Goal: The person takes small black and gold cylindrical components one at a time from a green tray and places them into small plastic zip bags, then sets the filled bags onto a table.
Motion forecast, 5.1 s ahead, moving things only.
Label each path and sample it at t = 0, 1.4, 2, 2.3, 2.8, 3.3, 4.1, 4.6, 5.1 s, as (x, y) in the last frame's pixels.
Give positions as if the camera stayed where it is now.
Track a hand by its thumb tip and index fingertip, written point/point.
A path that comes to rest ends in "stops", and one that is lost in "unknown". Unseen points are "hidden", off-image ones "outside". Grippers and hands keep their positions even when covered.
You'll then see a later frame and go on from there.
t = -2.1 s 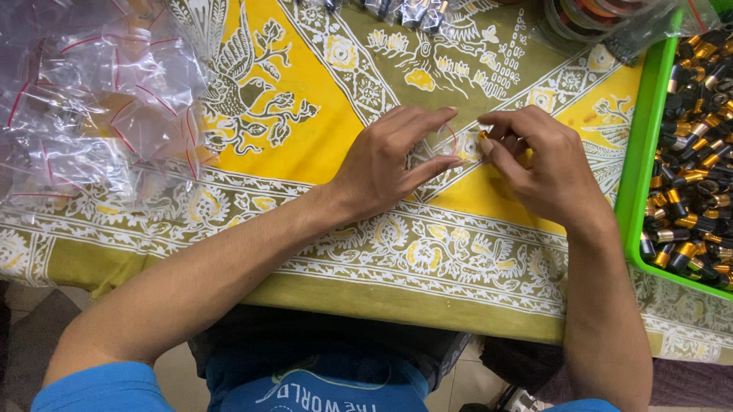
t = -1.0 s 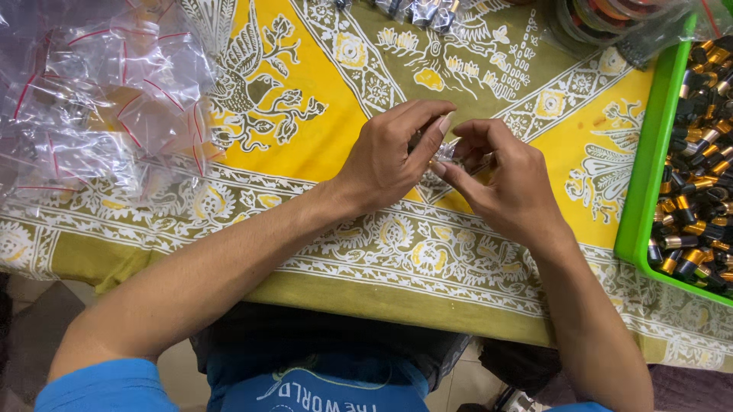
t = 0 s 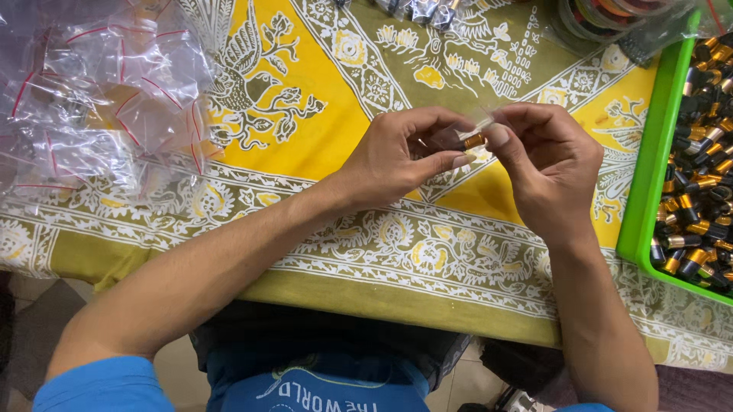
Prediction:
small clear zip bag: (470, 135) (453, 149) (456, 156) (454, 158) (451, 158) (452, 157) (451, 146) (468, 143) (492, 39)
black and gold cylindrical component: (472, 141) (452, 153) (455, 163) (452, 164) (449, 165) (450, 164) (446, 155) (466, 148) (488, 45)
left hand: (469, 165)/(474, 136) (462, 134)/(466, 133) (463, 136)/(466, 132) (461, 136)/(464, 133) (460, 134)/(469, 132) (462, 136)/(470, 134) (454, 119)/(459, 129) (444, 118)/(450, 119) (434, 161)/(455, 145)
right hand: (493, 134)/(499, 124) (471, 143)/(471, 135) (477, 142)/(473, 147) (467, 141)/(466, 142) (459, 146)/(459, 145) (459, 149)/(459, 149) (477, 145)/(480, 149) (481, 129)/(480, 122) (504, 16)/(500, 14)

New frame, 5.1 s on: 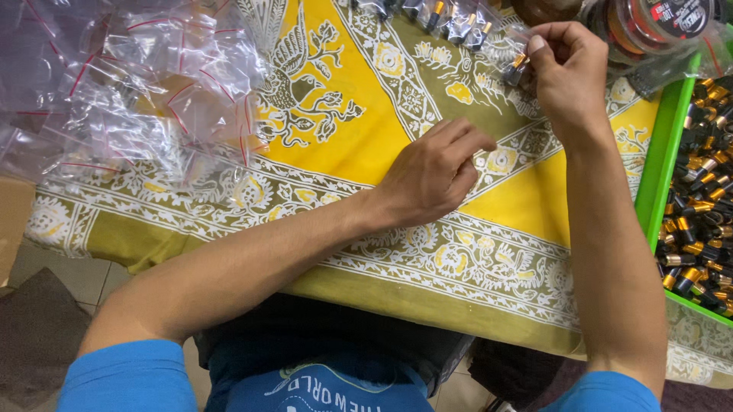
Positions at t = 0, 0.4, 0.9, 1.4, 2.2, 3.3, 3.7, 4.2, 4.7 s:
small clear zip bag: (518, 62) (507, 51) stops
black and gold cylindrical component: (514, 66) (503, 57) stops
small clear zip bag: hidden hidden hidden (227, 61) (481, 115) (488, 149) (490, 157) stops
black and gold cylindrical component: hidden hidden hidden hidden hidden hidden (731, 130) (523, 151) (475, 158)
left hand: (470, 167)/(490, 154) (454, 170)/(462, 191) (451, 174)/(439, 181) (469, 166)/(464, 167) (502, 148)/(481, 87) (510, 175)/(503, 128) (512, 183)/(512, 134) (512, 182)/(512, 136) (505, 175)/(511, 136)
right hand: (533, 42)/(530, 40) (529, 9)/(532, 8) (287, 76)/(261, 41) (258, 67)/(258, 66) (488, 141)/(484, 143) (689, 147)/(697, 141) outside (531, 161)/(534, 155) (508, 170)/(504, 156)

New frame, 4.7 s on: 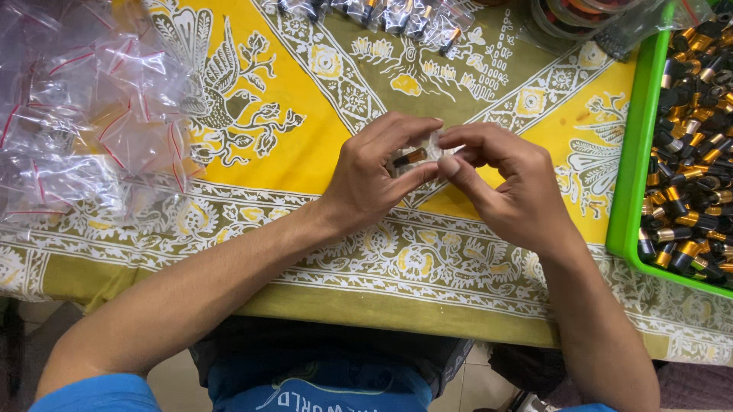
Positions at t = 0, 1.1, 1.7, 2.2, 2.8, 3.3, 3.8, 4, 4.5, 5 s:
small clear zip bag: (418, 153) (429, 152) (431, 153) (428, 157) (428, 160) (428, 169) (425, 169) (423, 167) (438, 137) (458, 115)
black and gold cylindrical component: (409, 158) (421, 163) (424, 162) (423, 164) (426, 167) (424, 178) (421, 176) (419, 175) (436, 149) (452, 126)
left hand: (444, 171)/(441, 129) (433, 141)/(438, 133) (435, 141)/(434, 145) (432, 139)/(437, 144) (433, 137)/(439, 140) (434, 148)/(436, 152) (426, 148)/(435, 149) (423, 146)/(431, 144) (434, 157)/(432, 144) (427, 155)/(426, 110)
right hand: (443, 166)/(440, 152) (451, 152)/(465, 128) (452, 154)/(471, 133) (448, 152)/(449, 150) (445, 151)/(443, 152) (445, 154)/(444, 157) (448, 154)/(446, 162) (446, 153)/(446, 160) (461, 144)/(460, 151) (467, 121)/(467, 118)

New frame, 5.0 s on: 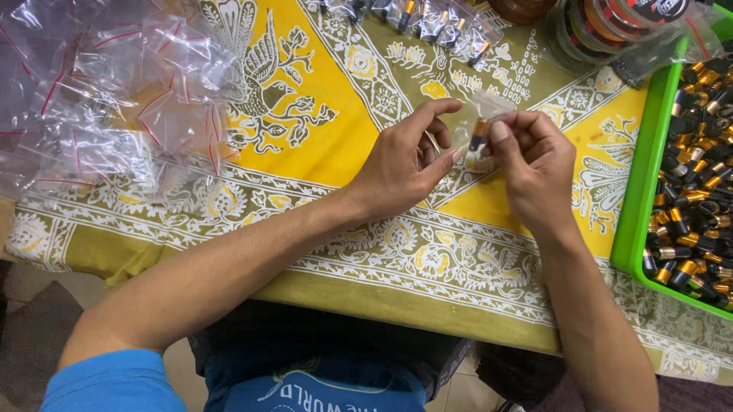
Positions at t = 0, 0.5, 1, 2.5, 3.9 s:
small clear zip bag: (483, 125) (496, 43) (490, 45) (484, 31) (484, 31)
black and gold cylindrical component: (478, 134) (493, 52) (487, 52) (482, 41) (482, 41)
small clear zip bag: hidden hidden hidden (250, 15) (457, 160)
left hand: (459, 158)/(462, 115) (460, 179)/(467, 154) (459, 183)/(471, 159) (441, 175)/(424, 195) (478, 190)/(479, 144)
right hand: (496, 130)/(495, 127) (510, 44)/(507, 52) (468, 65)/(487, 31) (250, 57)/outside (703, 110)/(712, 100)

